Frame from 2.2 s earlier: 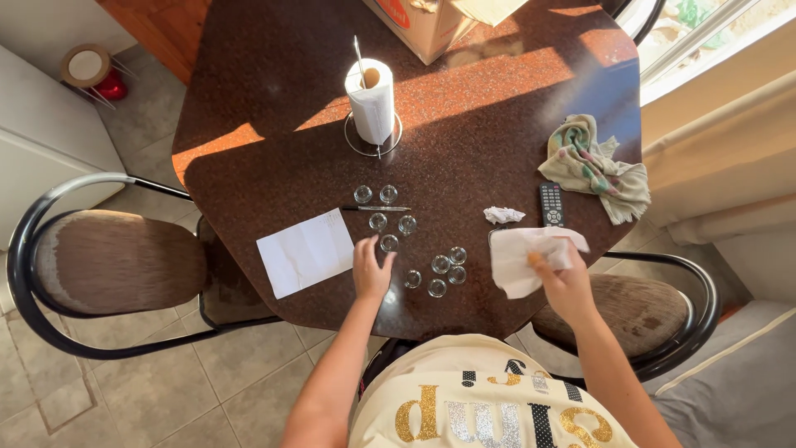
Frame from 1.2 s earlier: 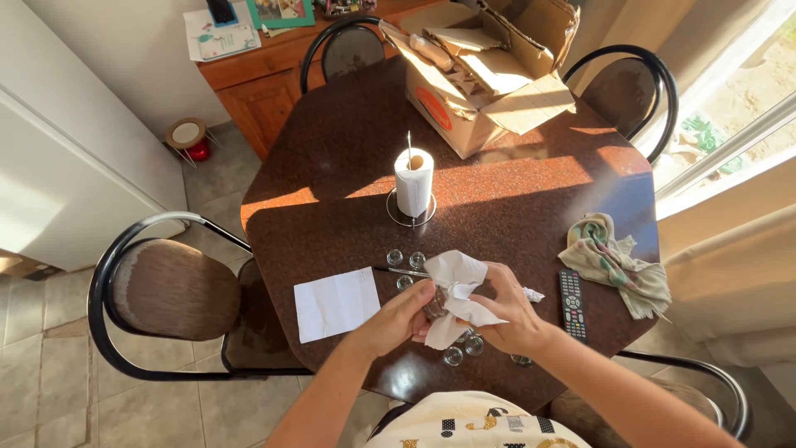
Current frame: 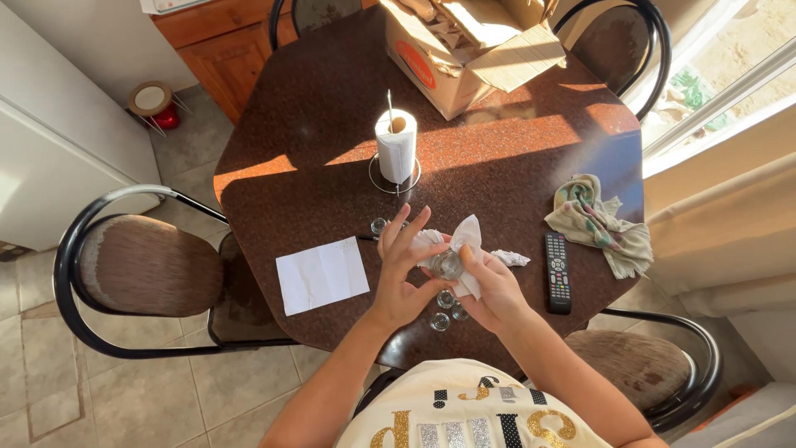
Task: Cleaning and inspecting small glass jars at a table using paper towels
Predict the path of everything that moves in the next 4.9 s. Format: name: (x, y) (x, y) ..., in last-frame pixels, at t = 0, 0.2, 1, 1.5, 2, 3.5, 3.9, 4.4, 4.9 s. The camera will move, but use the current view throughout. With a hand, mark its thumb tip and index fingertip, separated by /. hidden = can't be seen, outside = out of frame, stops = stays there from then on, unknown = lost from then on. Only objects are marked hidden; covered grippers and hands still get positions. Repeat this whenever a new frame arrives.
small glass jar: (448, 264) (443, 269) (414, 275) stops
small glass jar: (464, 290) (464, 290) (464, 290) (470, 278) (442, 301) (452, 294) (456, 296) (425, 257) (447, 288)
white paper towel sheet: (465, 249) (469, 257) (546, 282) (534, 269) (466, 300) (475, 278) (480, 266) (492, 245) (476, 289)
left hand: (459, 283)/(447, 246) (458, 290)/(446, 253) (427, 292)/(426, 275) (472, 291)/(464, 273) (446, 299)/(451, 294) (460, 312)/(462, 277) (462, 304)/(463, 277) (447, 274)/(432, 233) (449, 264)/(460, 255)
right hand: (459, 244)/(440, 246) (448, 253)/(447, 264) (545, 276)/(547, 281) (533, 277)/(533, 272) (466, 301)/(459, 295) (459, 269)/(439, 282) (460, 257)/(451, 276) (492, 246)/(472, 236) (472, 307)/(436, 245)

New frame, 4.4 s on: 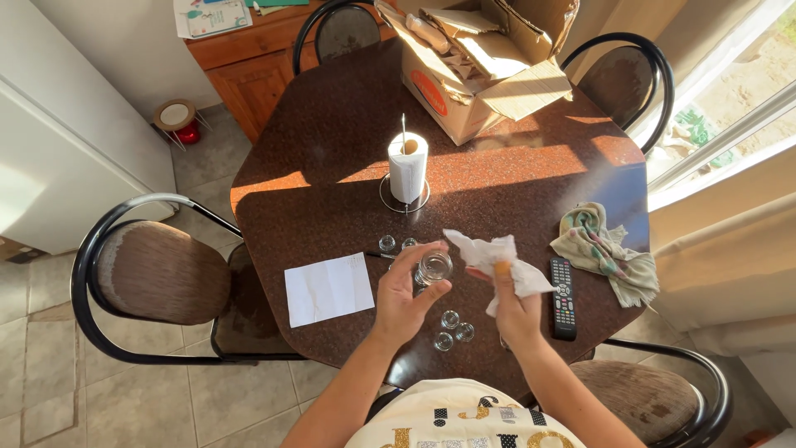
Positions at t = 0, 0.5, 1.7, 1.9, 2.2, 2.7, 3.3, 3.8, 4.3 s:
small glass jar: (434, 266) (455, 292) (453, 255) (456, 254) (466, 248) (455, 245) (457, 246) (465, 238) (458, 260)
white paper towel sheet: (498, 261) (482, 296) (477, 236) (483, 234) (483, 218) (473, 217) (479, 217) (499, 244) (480, 255)
left hand: (454, 286)/(440, 246) (456, 276)/(466, 268) (455, 279)/(440, 250) (454, 275)/(446, 251) (461, 278)/(470, 240) (460, 267)/(459, 237) (464, 266)/(456, 232) (469, 253)/(461, 230) (457, 260)/(439, 211)
right hand: (497, 262)/(479, 252) (479, 312)/(445, 254) (465, 224)/(459, 257) (470, 244)/(473, 237) (472, 216)/(469, 248) (459, 216)/(462, 249) (470, 226)/(472, 252) (479, 238)/(479, 228) (482, 258)/(455, 246)

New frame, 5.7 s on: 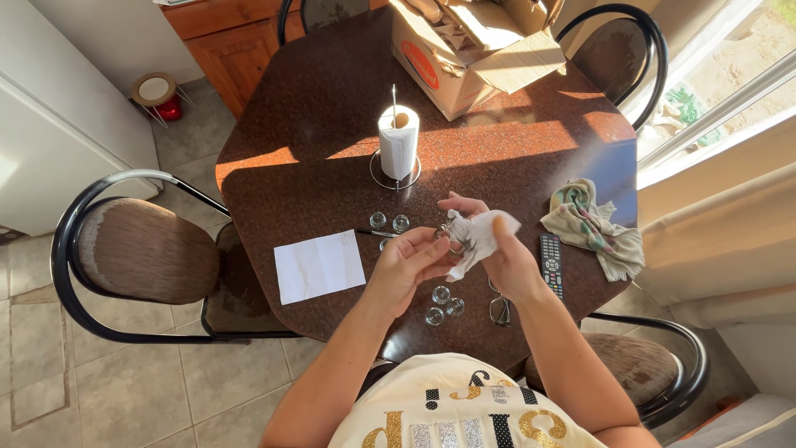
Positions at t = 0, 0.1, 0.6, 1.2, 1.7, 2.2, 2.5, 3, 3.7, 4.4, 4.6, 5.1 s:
small glass jar: (450, 239) (451, 236) (447, 250) (451, 241) (453, 268) (409, 261) (394, 299) (396, 291) (401, 283) stops
white paper towel sheet: (475, 238) (466, 240) (463, 254) (467, 241) (472, 277) (548, 231) (515, 292) (514, 256) (538, 261) stops
white paper towel sheet: hidden hidden hidden hidden hidden hidden hidden hidden (407, 156) (506, 201) (491, 222) (527, 256)
paper towel roll: (398, 142) (398, 142) (398, 142) (398, 142) (398, 142) (398, 142) (398, 142) (398, 142) (405, 134) (402, 121) (398, 139) (398, 139)
left hand: (448, 240)/(450, 237) (455, 246)/(447, 233) (433, 232)/(455, 263) (459, 257)/(443, 229) (438, 247)/(468, 268) (415, 283)/(410, 251) (405, 310)/(393, 291) (407, 302)/(385, 281) (406, 105)/(396, 94) (442, 134)/(411, 115) (497, 228)/(487, 206) (458, 322)/(438, 291)
right hand: (511, 217)/(445, 222) (477, 220)/(448, 220) (461, 243)/(453, 249) (462, 223)/(447, 232) (472, 278)/(463, 269) (553, 212)/(537, 218) (513, 269)/(515, 275) (505, 267)/(515, 246) (402, 162)/(412, 164) (514, 208)/(518, 209) (504, 218)/(510, 211) (516, 265)/(533, 259)

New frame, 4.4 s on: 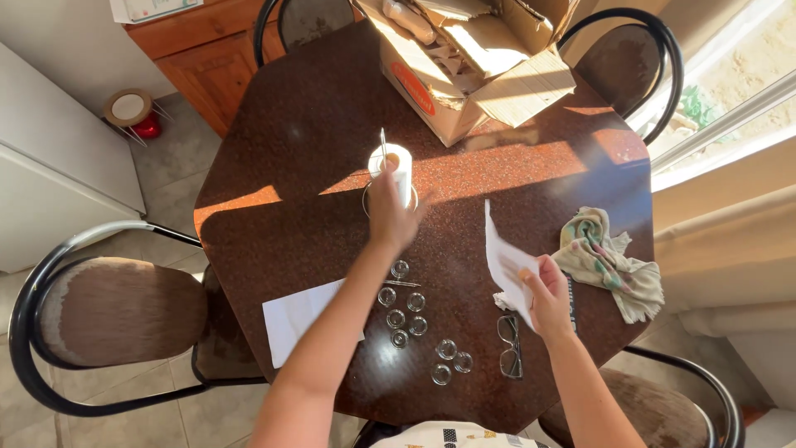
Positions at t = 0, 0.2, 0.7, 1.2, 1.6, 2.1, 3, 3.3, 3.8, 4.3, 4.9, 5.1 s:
small glass jar: (440, 373) (440, 373) (440, 373) (461, 384) (464, 375) (450, 380) (485, 413) (510, 406) (519, 410) (512, 411) (515, 415) outside
white paper towel sheet: (510, 265) (495, 308) (536, 334) (487, 354) (473, 369) (487, 354) (528, 378) (531, 375) (538, 375) (584, 401) (561, 394) (535, 396)
paper towel roll: (391, 174) (386, 193) stops
left hand: (435, 197)/(399, 173) (503, 323)/(490, 288) (462, 396)/(438, 358) (478, 394)/(458, 368) (488, 401)/(461, 370) (478, 409)/(457, 364) outside/(479, 386) (493, 408)/(490, 388) (502, 411)/(504, 389) (513, 436)/(489, 385) outside/(492, 404) outside/(506, 436)
right hand: (519, 274)/(524, 274) (510, 299)/(516, 291) (524, 346)/(543, 336) (498, 360)/(491, 366) (481, 353)/(474, 374) (521, 380)/(513, 394) (508, 404)/(489, 385) (537, 425)/(490, 388) (585, 400)/(499, 380) (584, 443)/(519, 384) (565, 409)/(509, 391) (539, 421)/(490, 406)

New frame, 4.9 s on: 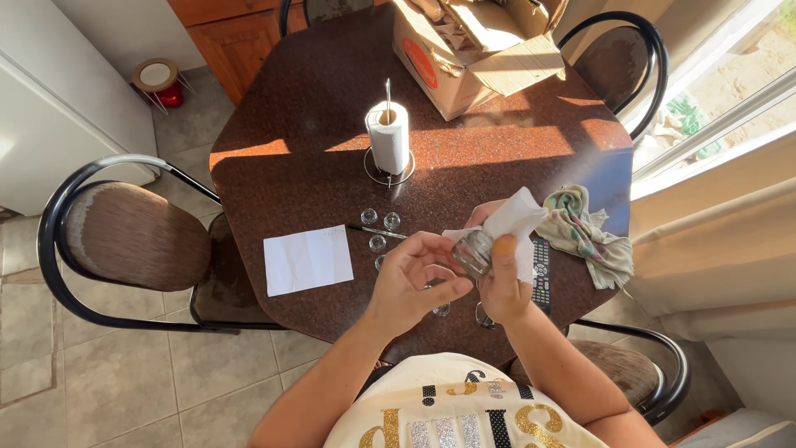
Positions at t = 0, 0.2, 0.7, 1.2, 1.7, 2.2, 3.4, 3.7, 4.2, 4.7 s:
small glass jar: (474, 250) (467, 268) (448, 232) (458, 247) (446, 244) (448, 246) (455, 238) (409, 246) (402, 280) (403, 261)
white paper towel sheet: (510, 227) (489, 226) (521, 223) (467, 227) (456, 209) (462, 210) (457, 248) (506, 237) (533, 277) (534, 286)
left hand: (473, 287)/(457, 248) (467, 274)/(461, 235) (460, 240)/(446, 216) (473, 246)/(460, 232) (454, 230)/(449, 227) (455, 241)/(453, 229) (467, 253)/(459, 245) (423, 265)/(409, 235) (409, 302)/(412, 281) (415, 269)/(414, 238)
right hand: (510, 233)/(471, 232) (490, 240)/(455, 241) (523, 229)/(508, 196) (476, 219)/(445, 216) (453, 225)/(455, 237) (468, 217)/(461, 248) (475, 213)/(439, 217) (532, 210)/(494, 206) (560, 255)/(526, 256) (558, 264)/(524, 268)

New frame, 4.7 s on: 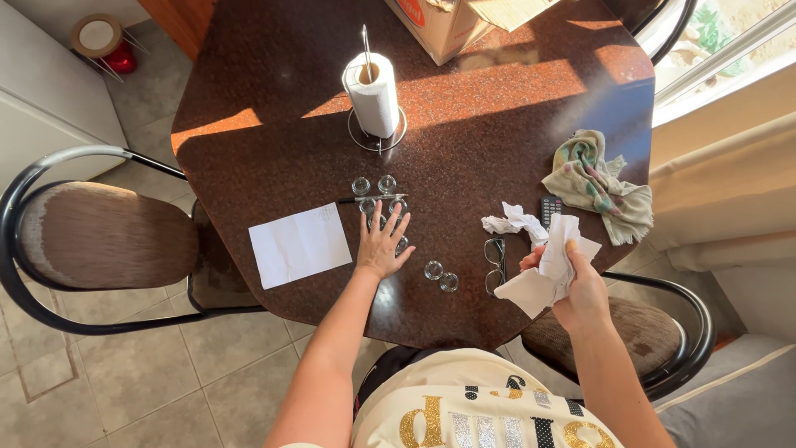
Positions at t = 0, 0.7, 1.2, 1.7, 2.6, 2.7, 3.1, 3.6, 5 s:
small glass jar: (433, 270) (434, 264) (437, 282) (457, 293) (465, 273) (470, 269) (474, 265) (471, 260) (454, 240)
white paper towel sheet: (547, 266) (502, 272) (461, 281) (501, 314) (485, 309) (489, 311) (473, 278) (478, 252) (456, 268)
left hand: (414, 248)/(410, 214) (443, 279)/(437, 252) (427, 264)/(448, 294) (460, 315)/(463, 278) (499, 304)/(457, 259) (500, 311)/(463, 256) (483, 286)/(471, 252) (467, 277)/(456, 241) (460, 261)/(452, 257)
right hand: (574, 241)/(535, 247) (501, 270)/(501, 258) (475, 293)/(461, 282) (472, 307)/(488, 310) (480, 263)/(456, 268) (483, 258)/(456, 267) (502, 252)/(472, 252) (485, 274)/(470, 255) (460, 253)/(455, 237)

